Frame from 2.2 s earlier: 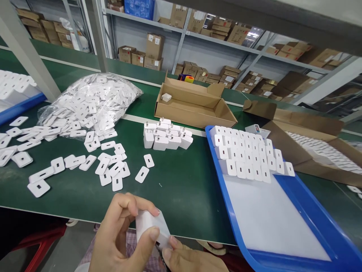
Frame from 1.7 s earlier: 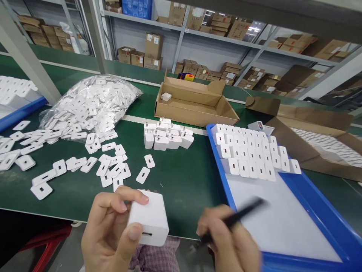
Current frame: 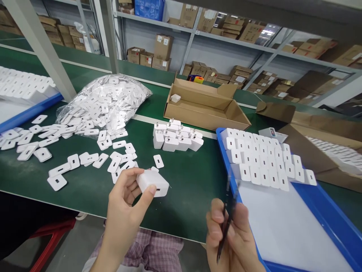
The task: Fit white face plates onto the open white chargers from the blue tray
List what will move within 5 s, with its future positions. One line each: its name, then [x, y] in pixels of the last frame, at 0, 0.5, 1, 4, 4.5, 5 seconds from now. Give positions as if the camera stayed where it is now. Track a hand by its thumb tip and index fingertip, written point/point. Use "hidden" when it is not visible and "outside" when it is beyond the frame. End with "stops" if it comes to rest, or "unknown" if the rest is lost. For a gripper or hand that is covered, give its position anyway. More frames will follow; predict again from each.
black tweezers: [227, 218] [217, 229] [204, 242] outside outside outside
white charger: [153, 184] [160, 193] [162, 187] [172, 224] [177, 224] [171, 229]
left hand: [156, 179]/[146, 175] [159, 188]/[144, 178] [160, 180]/[147, 178] [170, 222]/[152, 204] [176, 212]/[158, 197] [172, 220]/[161, 203]

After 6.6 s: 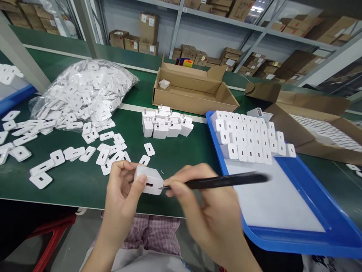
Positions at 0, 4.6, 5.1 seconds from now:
black tweezers: [218, 181] [184, 154] [184, 154]
white slotted face plate: [144, 160] [148, 164] [165, 176]
right hand: [174, 181]/[171, 191] [144, 169]/[134, 166] [156, 173]/[150, 171]

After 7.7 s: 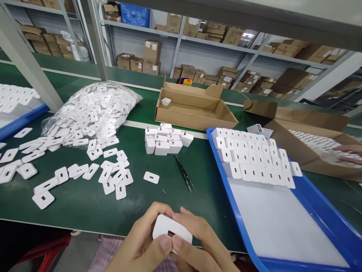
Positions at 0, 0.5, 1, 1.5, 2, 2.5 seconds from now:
black tweezers: [184, 173] [181, 176] [186, 199] [199, 261] [196, 264] [233, 204]
white charger: [172, 233] [161, 221] [166, 220] [166, 214] [167, 211] [158, 206]
white slotted face plate: [172, 232] [161, 222] [166, 220] [166, 212] [168, 208] [159, 208]
left hand: [175, 228]/[176, 226] [162, 212]/[162, 207] [166, 207]/[175, 203] [165, 200]/[174, 206] [166, 197]/[176, 205] [158, 195]/[167, 196]
right hand: [179, 244]/[169, 243] [191, 179]/[184, 187] unknown

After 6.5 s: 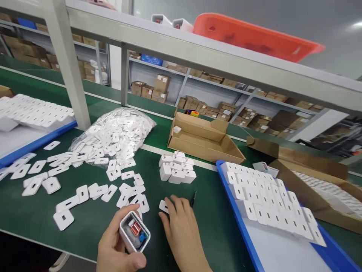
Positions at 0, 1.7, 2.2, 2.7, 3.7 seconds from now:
white charger: [134, 233] outside outside outside outside
white slotted face plate: [164, 206] outside outside outside outside
left hand: [145, 260]/[136, 213] outside/[192, 262] outside/[194, 268] outside [183, 269]/[188, 265]
right hand: [162, 211]/[159, 206] outside/[193, 268] unknown

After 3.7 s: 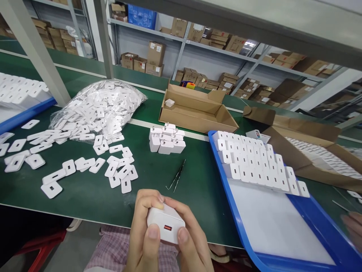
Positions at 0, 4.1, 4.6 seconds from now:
white charger: [166, 224] [308, 197] [321, 192]
white slotted face plate: [167, 227] [312, 197] [323, 192]
right hand: [179, 224]/[166, 203] [305, 205]/[305, 200] [231, 177]/[228, 160]

